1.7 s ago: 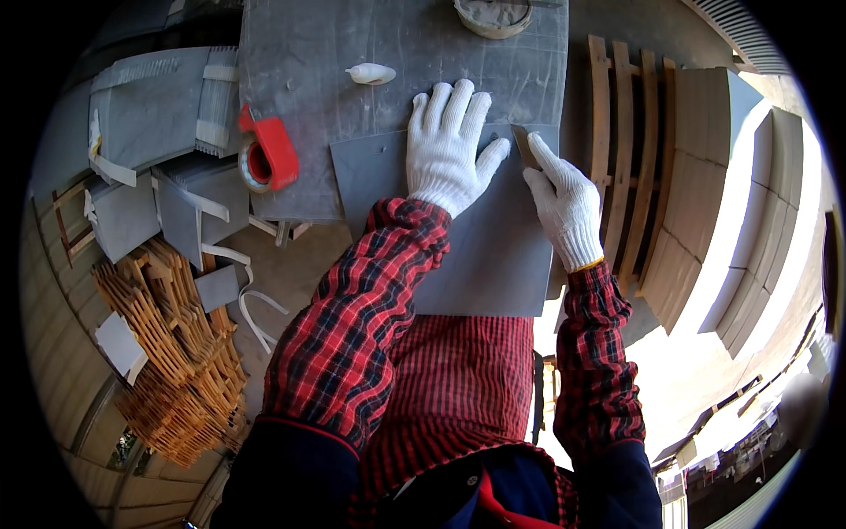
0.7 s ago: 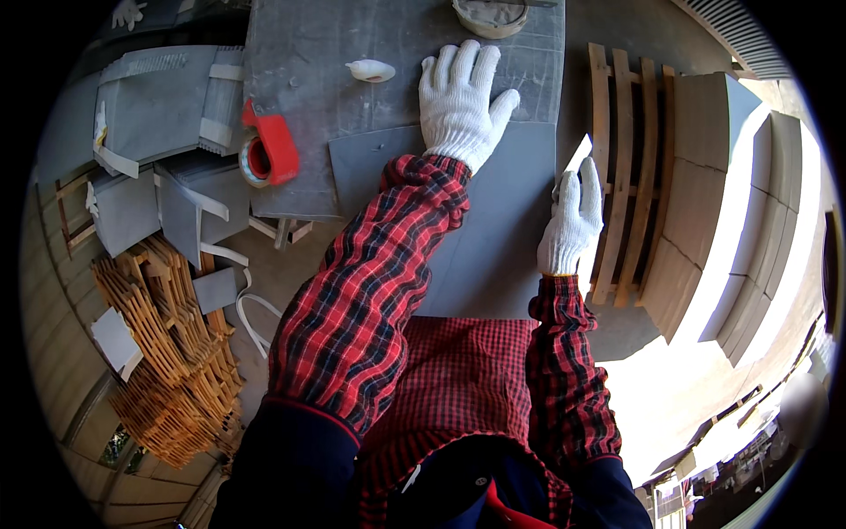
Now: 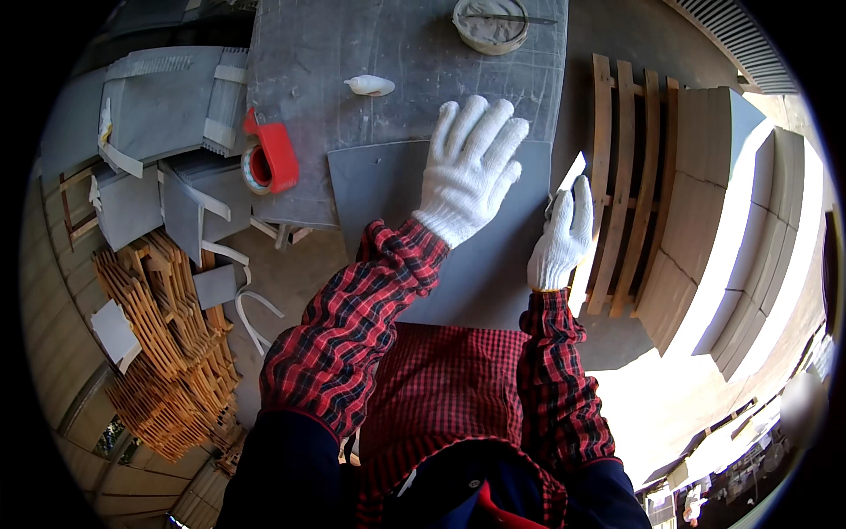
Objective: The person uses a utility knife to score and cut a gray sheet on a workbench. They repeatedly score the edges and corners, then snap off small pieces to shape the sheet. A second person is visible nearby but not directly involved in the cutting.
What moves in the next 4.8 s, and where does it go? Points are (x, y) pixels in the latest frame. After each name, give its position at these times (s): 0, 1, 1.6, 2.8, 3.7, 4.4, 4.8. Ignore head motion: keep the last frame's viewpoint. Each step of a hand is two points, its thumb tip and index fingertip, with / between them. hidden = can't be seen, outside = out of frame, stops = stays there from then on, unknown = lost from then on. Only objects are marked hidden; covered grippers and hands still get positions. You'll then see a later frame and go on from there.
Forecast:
metal utility knife blade: (568, 181) hidden (549, 174) (495, 134) (457, 194) (486, 202) (496, 203)
left hand: (513, 170)/(524, 130) (341, 158)/(321, 161) (319, 164)/(318, 163) (302, 178)/(325, 178) (301, 184)/(318, 184) (298, 184)/(313, 184) unknown
right hand: (566, 194)/(581, 180) (568, 193)/(568, 177) (557, 200)/(562, 180) (520, 132)/(513, 141) (484, 174)/(473, 179) (516, 185)/(499, 185) (532, 189)/(508, 185)

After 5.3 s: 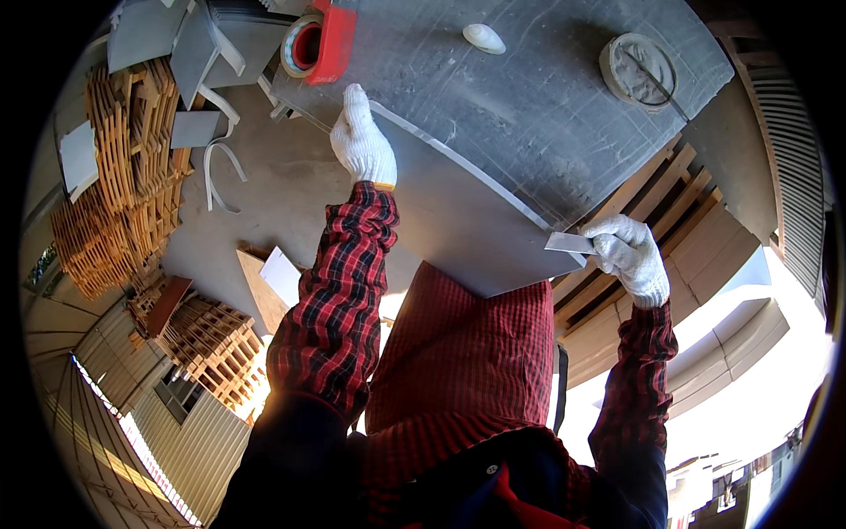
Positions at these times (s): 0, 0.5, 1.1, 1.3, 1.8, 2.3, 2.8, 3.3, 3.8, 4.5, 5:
metal utility knife blade: (572, 243) (422, 113) (398, 119) (401, 120) (404, 121) (411, 128) (414, 130) (454, 124) (410, 121) (428, 138) (570, 142)
left hand: (349, 88)/(367, 95) (341, 94)/(374, 104) (345, 96)/(377, 108) (345, 97)/(379, 109) (344, 98)/(383, 111) (343, 100)/(385, 117) (345, 100)/(385, 115) (344, 95)/(379, 110) (348, 94)/(382, 106) (347, 96)/(380, 110) (355, 86)/(379, 100)
right hand: (595, 235)/(580, 228) (458, 106)/(442, 107) (430, 113)/(420, 116) (434, 115)/(422, 117) (440, 122)/(426, 121) (449, 128)/(434, 123) (456, 134)/(437, 128) (485, 122)/(469, 120) (448, 123)/(435, 118) (471, 141)/(453, 130) (579, 169)/(564, 161)

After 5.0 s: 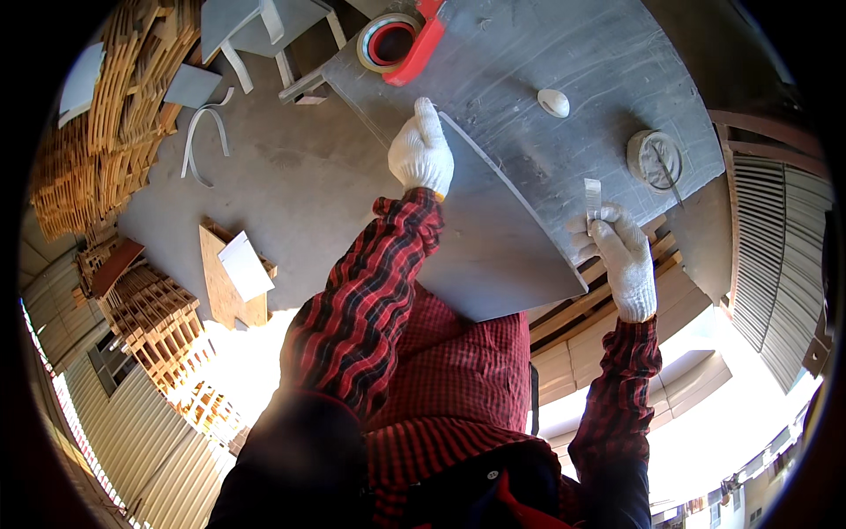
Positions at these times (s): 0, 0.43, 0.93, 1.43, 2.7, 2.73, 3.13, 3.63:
metal utility knife blade: (594, 202) (623, 248) (667, 173) stops
left hand: (425, 100)/(430, 118) (435, 99)/(442, 124) (431, 101)/(439, 104) (427, 106)/(427, 98) (447, 123)/(434, 111) (446, 123)/(433, 112) (454, 123)/(438, 112) (396, 166)/(369, 154)
right hand: (597, 224)/(584, 215) (616, 269)/(641, 257) (680, 205)/(683, 187) (612, 255)/(639, 227) (499, 120)/(488, 121) (508, 125)/(497, 128) (627, 272)/(621, 267) (634, 246)/(626, 252)

